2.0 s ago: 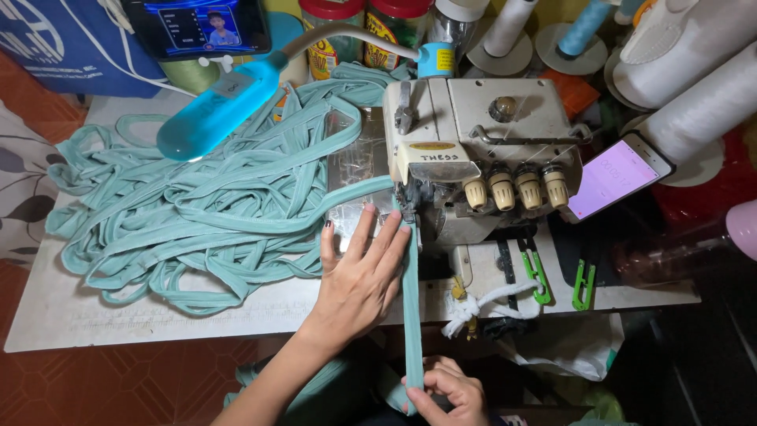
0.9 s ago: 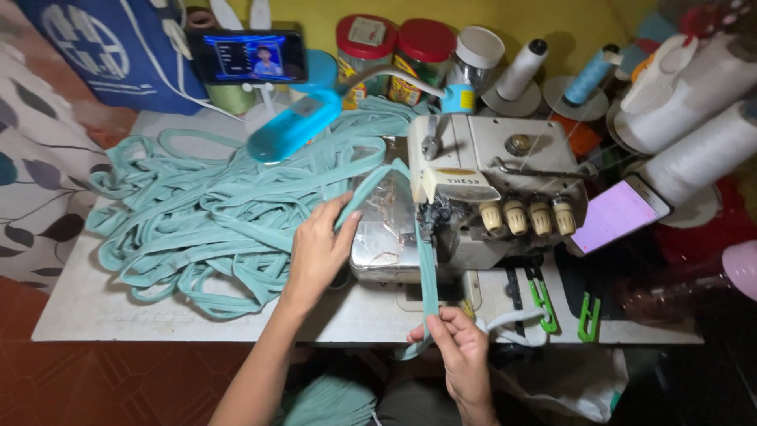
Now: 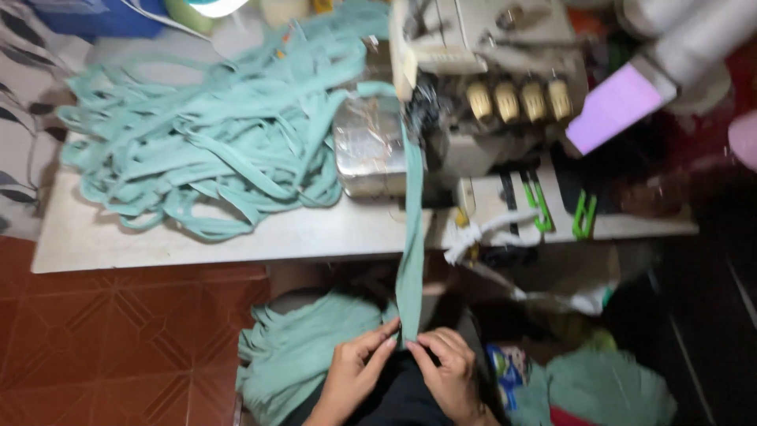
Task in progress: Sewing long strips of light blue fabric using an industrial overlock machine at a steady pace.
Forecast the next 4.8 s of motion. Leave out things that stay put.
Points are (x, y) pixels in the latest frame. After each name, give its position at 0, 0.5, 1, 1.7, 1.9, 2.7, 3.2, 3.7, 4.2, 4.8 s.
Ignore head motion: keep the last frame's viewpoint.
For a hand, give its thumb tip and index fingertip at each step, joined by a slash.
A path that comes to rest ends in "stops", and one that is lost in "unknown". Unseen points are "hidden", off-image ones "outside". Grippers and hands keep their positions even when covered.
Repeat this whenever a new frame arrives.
folded light blue fabric strip: (413, 243) (408, 253) (406, 246) (411, 248) (420, 251) (417, 217) (413, 190) (415, 175) (420, 218) (417, 233)
left hand: (393, 343)/(400, 331) (398, 356)/(395, 345) (400, 372)/(394, 373) (382, 343)/(395, 333) (371, 227)/(392, 206) (383, 174)/(408, 155) (387, 177)/(411, 159) (395, 182)/(412, 155) (386, 288)/(393, 269) (407, 325)/(414, 307)
right hand: (408, 341)/(414, 343) (410, 357)/(413, 359) (405, 369)/(402, 350) (410, 369)/(409, 370) (430, 391)/(439, 390) (419, 311)/(413, 314) (415, 241)/(409, 241) (413, 190)/(410, 184) (410, 300)/(412, 291) (416, 337)/(420, 336)

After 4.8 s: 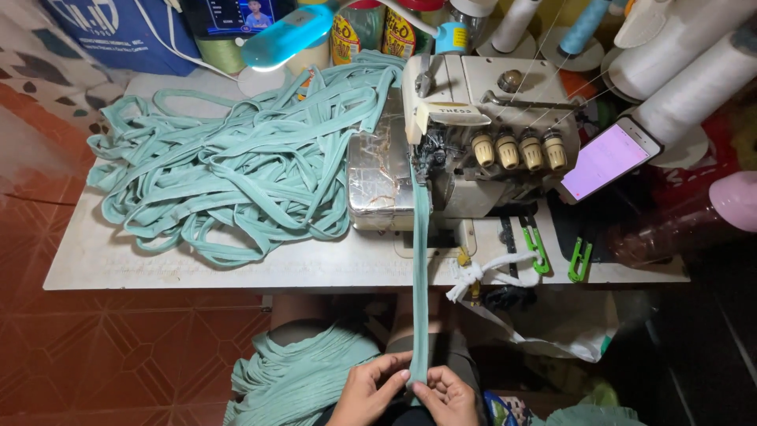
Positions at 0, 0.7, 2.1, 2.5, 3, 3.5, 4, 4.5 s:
folded light blue fabric strip: (420, 278) (414, 287) (424, 297) (426, 275) (425, 239) (427, 213) (425, 186) (395, 143)
left hand: (407, 373)/(415, 354) (414, 395)/(418, 373) (399, 222)/(420, 206) (400, 222)/(422, 209) (399, 224)/(424, 205) (409, 217)/(425, 206) (410, 207)/(426, 192) (415, 206)/(429, 182)
right hand: (415, 385)/(418, 384) (414, 403)/(420, 413) (446, 425)/outside (418, 357)/(422, 371) (419, 277)/(434, 287) (430, 229)/(426, 232) (435, 206)/(435, 229) (439, 233)/(452, 259)

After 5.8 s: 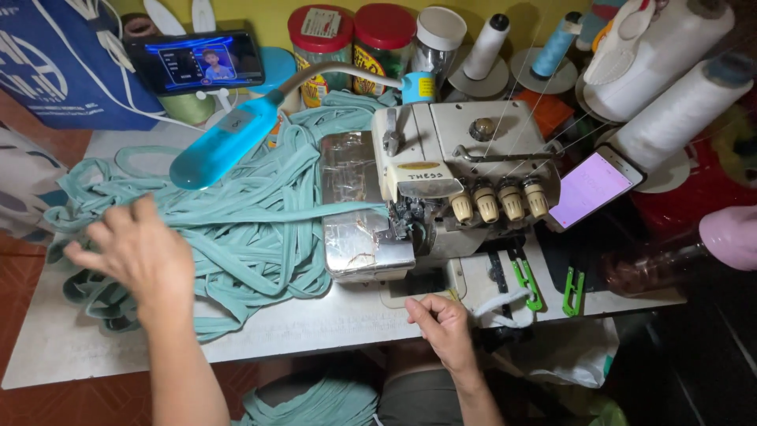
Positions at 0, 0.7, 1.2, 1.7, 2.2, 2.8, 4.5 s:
folded light blue fabric strip: (307, 213) (354, 194) (343, 198) (366, 208) (340, 199) stops
flat ribbed light blue fabric strip: hidden hidden hidden hidden hidden outside (418, 406)
left hand: (159, 233)/(160, 208) (373, 243)/(387, 211) (377, 255)/(384, 220) (354, 232)/(346, 211) (292, 414)/(282, 414) outside (408, 423)/(411, 414)
right hand: (408, 302)/(418, 329) (401, 310)/(404, 328) (398, 312)/(401, 331) (398, 314)/(403, 334) (358, 414)/outside outside/(304, 406) (414, 362)/(412, 395)

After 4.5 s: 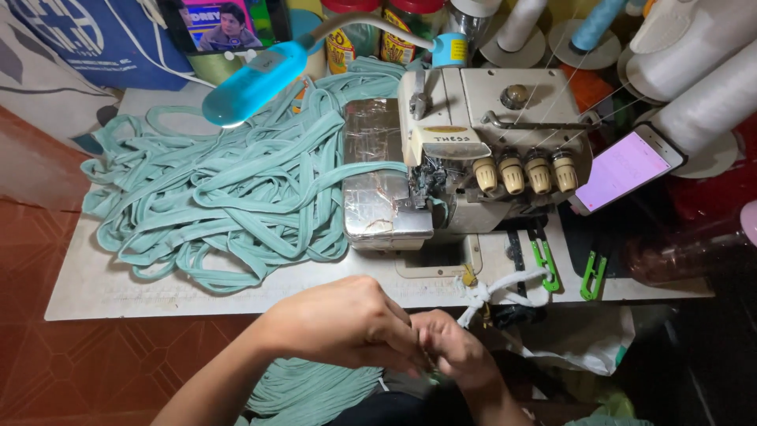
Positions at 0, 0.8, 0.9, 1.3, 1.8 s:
flat ribbed light blue fabric strip: (426, 364) (411, 268) (418, 269) (443, 268) (445, 278)
left hand: (417, 373)/(420, 367) (395, 195)/(400, 195) (390, 192)/(396, 200) (380, 234)/(394, 208) (367, 225)/(378, 220)
right hand: (424, 326)/(420, 358) (424, 327)/(418, 311) (441, 334)/(438, 301) (485, 331)/(485, 313) (496, 329)/(501, 326)

